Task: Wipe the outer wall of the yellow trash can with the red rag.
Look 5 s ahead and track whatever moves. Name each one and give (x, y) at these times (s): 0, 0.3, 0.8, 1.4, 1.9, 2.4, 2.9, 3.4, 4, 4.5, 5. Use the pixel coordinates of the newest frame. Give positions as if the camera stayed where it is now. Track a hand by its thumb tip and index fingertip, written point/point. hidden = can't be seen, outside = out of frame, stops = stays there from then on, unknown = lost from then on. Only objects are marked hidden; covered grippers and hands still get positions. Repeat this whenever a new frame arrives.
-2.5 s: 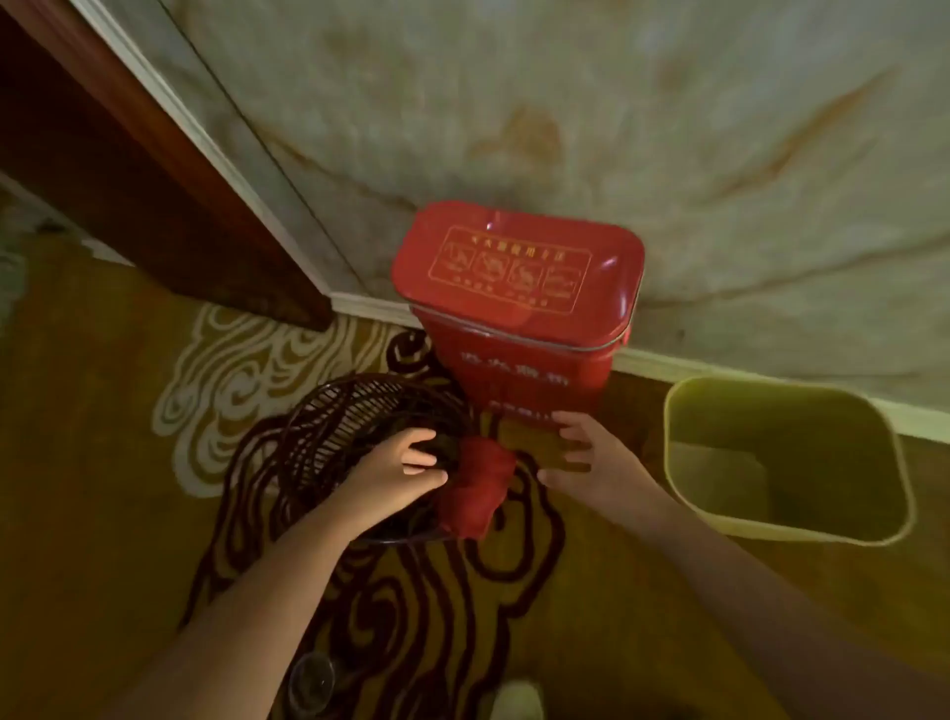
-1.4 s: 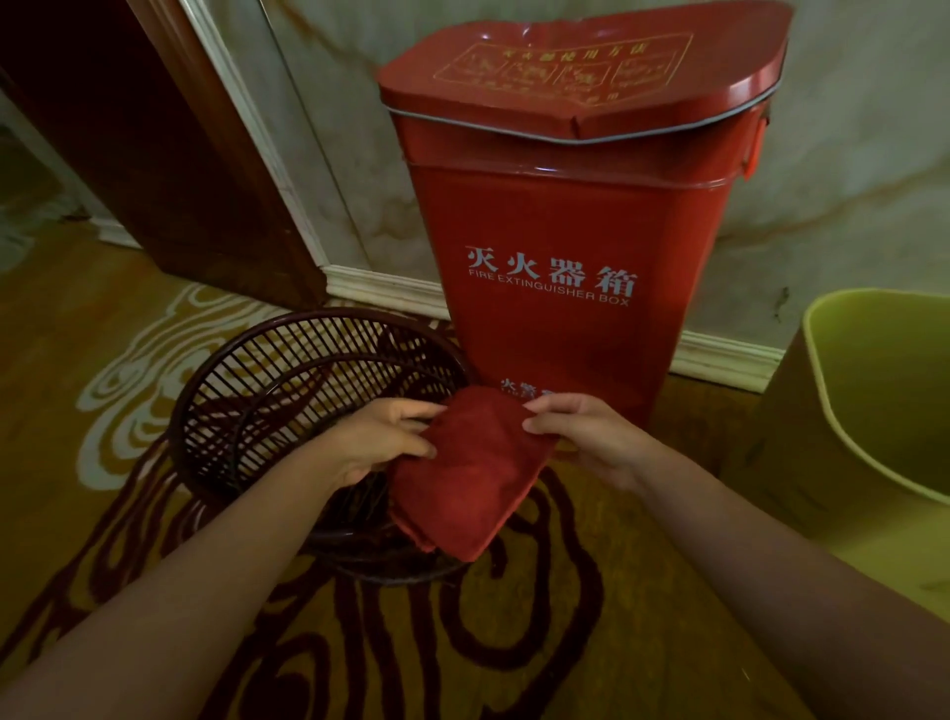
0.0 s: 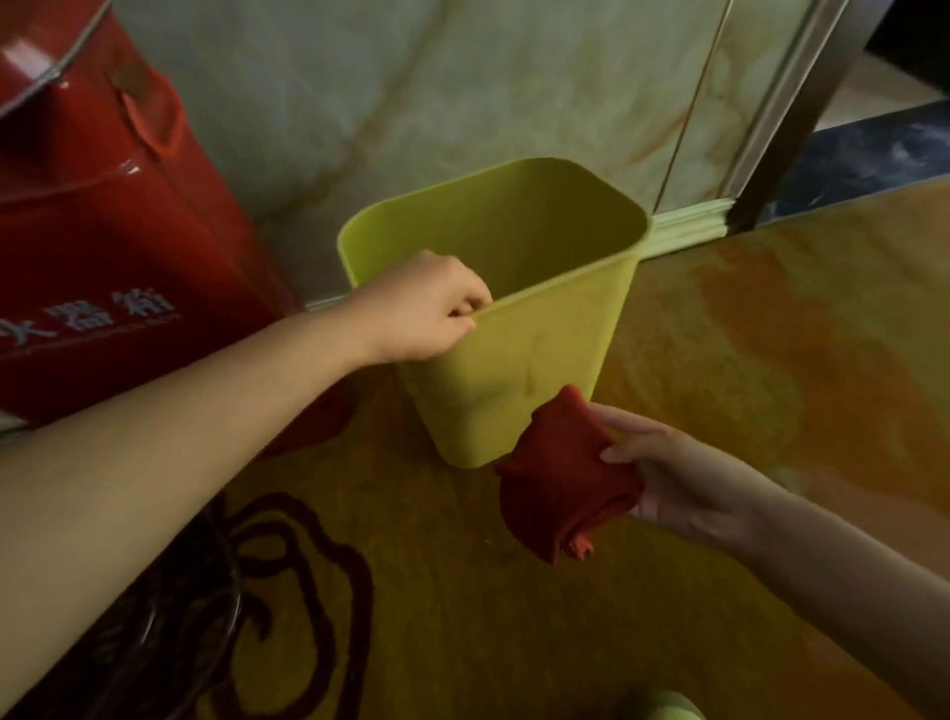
red rag: (564, 475) (653, 337) (522, 305) (603, 371) (659, 339) (614, 339) (618, 292) (659, 267) (621, 266) (590, 265) (617, 237)
yellow trash can: (497, 304) (496, 351) (502, 405) (513, 398) (526, 390) (533, 387) (546, 370) (544, 345) (529, 337) (522, 334) (522, 319)
left hand: (475, 314)/(490, 315) (446, 250)/(449, 226) (382, 347)/(403, 318) (390, 356)/(412, 315) (418, 323)/(436, 316) (447, 281)/(453, 280) (433, 328)/(464, 319) (436, 277)/(462, 274) (431, 255)/(449, 258) (443, 342)/(429, 292) (441, 282)/(455, 250)
right hand: (600, 462)/(559, 407) (682, 352)/(672, 273) (493, 320)/(499, 248) (538, 406)/(549, 334) (635, 325)/(657, 298) (562, 377)/(563, 295) (561, 270)/(560, 240) (622, 273)/(637, 226) (572, 284)/(566, 231) (532, 275)/(537, 231) (597, 230)/(602, 204)

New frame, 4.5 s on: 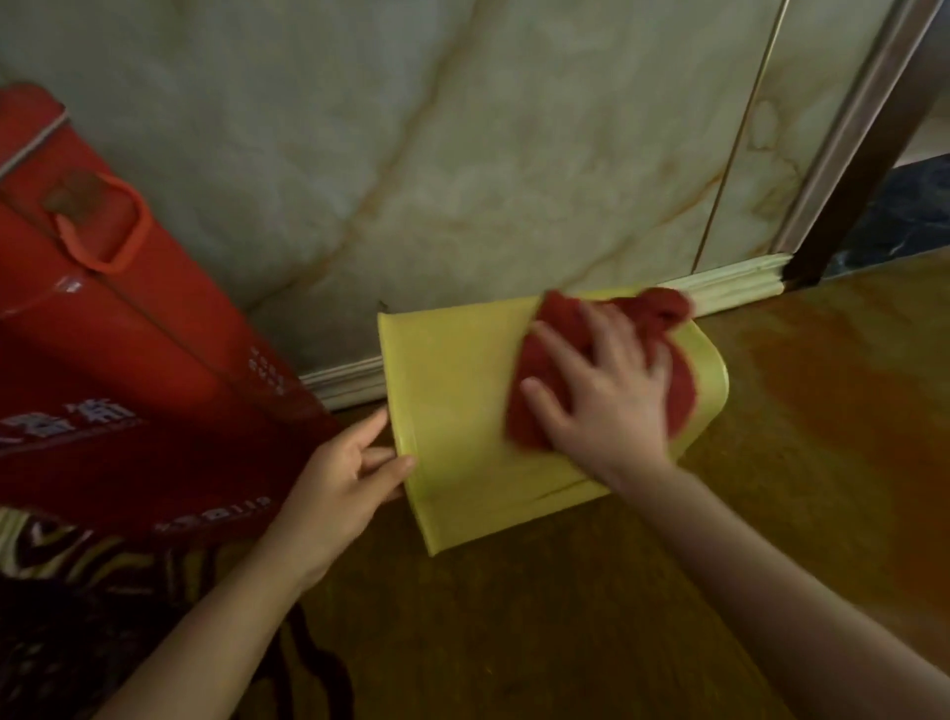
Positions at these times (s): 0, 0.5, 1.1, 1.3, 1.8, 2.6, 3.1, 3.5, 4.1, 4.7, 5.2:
red rag: (594, 368) (634, 326) (573, 376) (584, 369) (620, 358) (493, 422) (620, 485) (537, 402) (581, 333) (501, 312) (609, 369)
yellow trash can: (534, 416) (534, 398) (498, 463) (493, 454) (496, 445) (476, 478) (480, 420) (460, 403) (464, 372) (472, 362) (445, 344)
left hand: (417, 456)/(409, 392) (419, 385)/(436, 349) (400, 478)/(383, 407) (399, 456)/(384, 393) (406, 426)/(396, 366) (406, 377)/(435, 330) (452, 519)/(459, 487) (384, 383)/(423, 375) (363, 319)/(387, 327) (424, 293)/(415, 311) (442, 234)/(438, 240)
right hand: (524, 379)/(535, 322) (607, 318)/(618, 283) (523, 379)/(532, 330) (536, 361)/(552, 320) (579, 352)/(590, 319) (454, 435)/(434, 350) (625, 447)/(637, 422) (480, 411)/(496, 333) (572, 318)/(588, 283) (448, 345)/(463, 254) (534, 382)/(574, 303)

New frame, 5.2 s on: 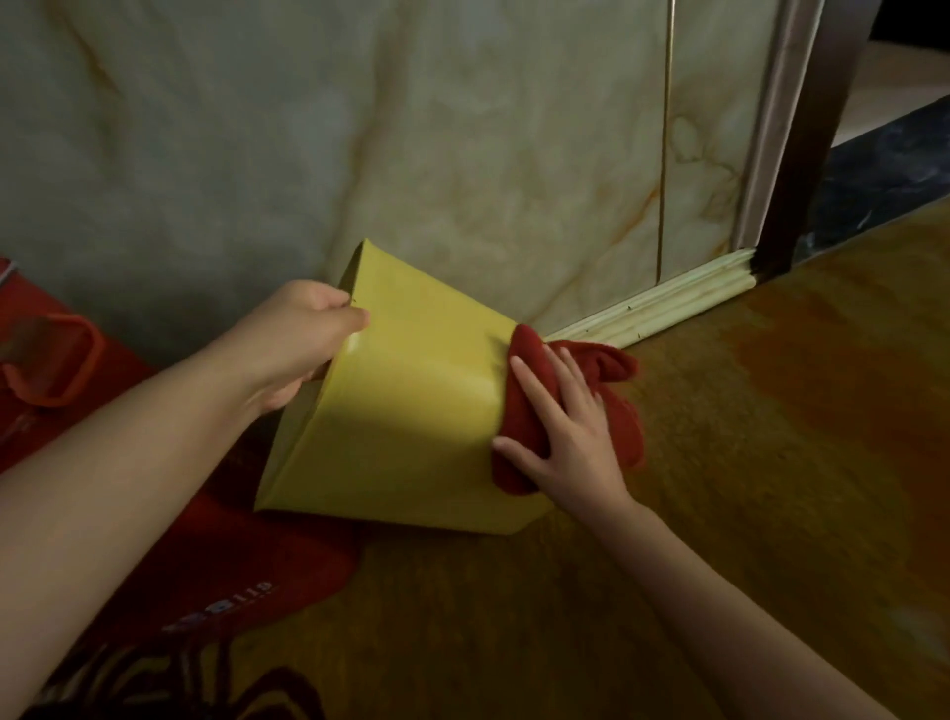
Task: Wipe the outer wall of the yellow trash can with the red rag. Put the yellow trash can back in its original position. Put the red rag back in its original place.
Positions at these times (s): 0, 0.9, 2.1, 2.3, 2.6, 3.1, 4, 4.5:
red rag: (561, 408) (565, 471) outside outside outside outside outside outside
yellow trash can: (416, 401) (448, 417) (520, 411) (526, 395) stops
left hand: (373, 308)/(377, 311) (404, 433)/(360, 436) (416, 560)/(424, 525) (292, 635)/(303, 574) outside outside outside outside
right hand: (489, 433)/(517, 349) (569, 481)/(585, 395) outside/(501, 695) outside/(473, 690) outside outside (38, 699)/(13, 680) (45, 650)/(41, 644)

